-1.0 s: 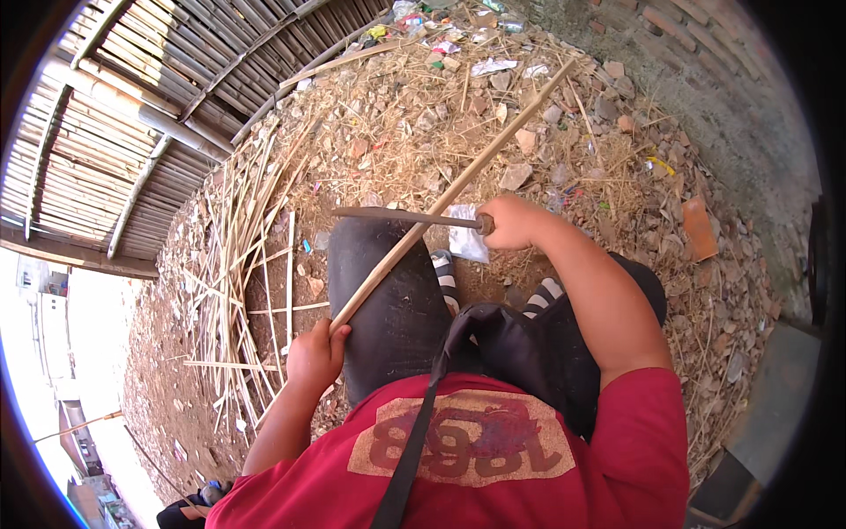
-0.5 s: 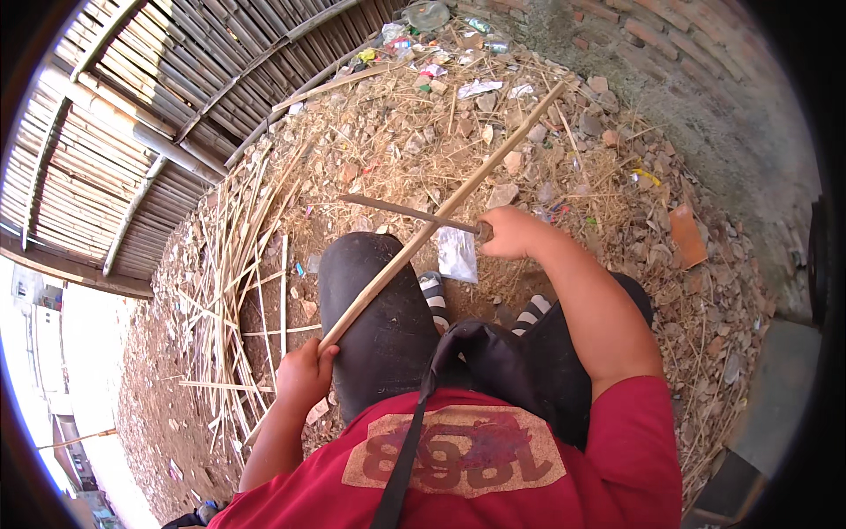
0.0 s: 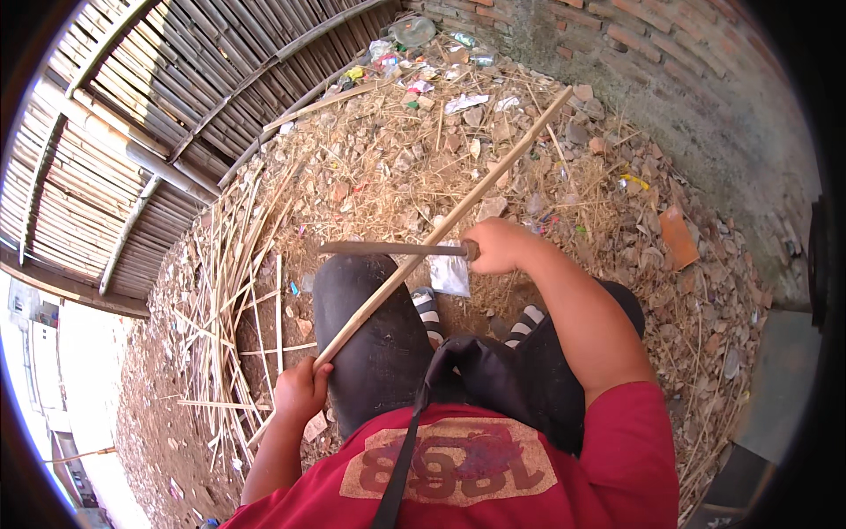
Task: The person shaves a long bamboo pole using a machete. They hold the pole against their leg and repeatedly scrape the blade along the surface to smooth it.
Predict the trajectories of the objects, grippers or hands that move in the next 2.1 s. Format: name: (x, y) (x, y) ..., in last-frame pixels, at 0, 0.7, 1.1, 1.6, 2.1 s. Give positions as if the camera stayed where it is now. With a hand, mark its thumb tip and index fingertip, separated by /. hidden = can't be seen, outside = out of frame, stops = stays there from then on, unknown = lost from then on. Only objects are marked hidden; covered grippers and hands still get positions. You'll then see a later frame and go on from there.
long split bamboo pole: (416, 258) (417, 248) (412, 253) (399, 248) (402, 254)
machete with dark blade: (410, 249) (434, 215) (443, 212) (402, 234) (468, 171)
left hand: (328, 366)/(314, 374) (321, 366)/(308, 372) (316, 364)/(302, 372) (311, 375)/(299, 383) (308, 371)/(297, 380)
right hand: (476, 262)/(475, 255) (494, 252)/(495, 244) (502, 248)/(500, 241) (476, 251)/(475, 241) (509, 228)/(512, 222)

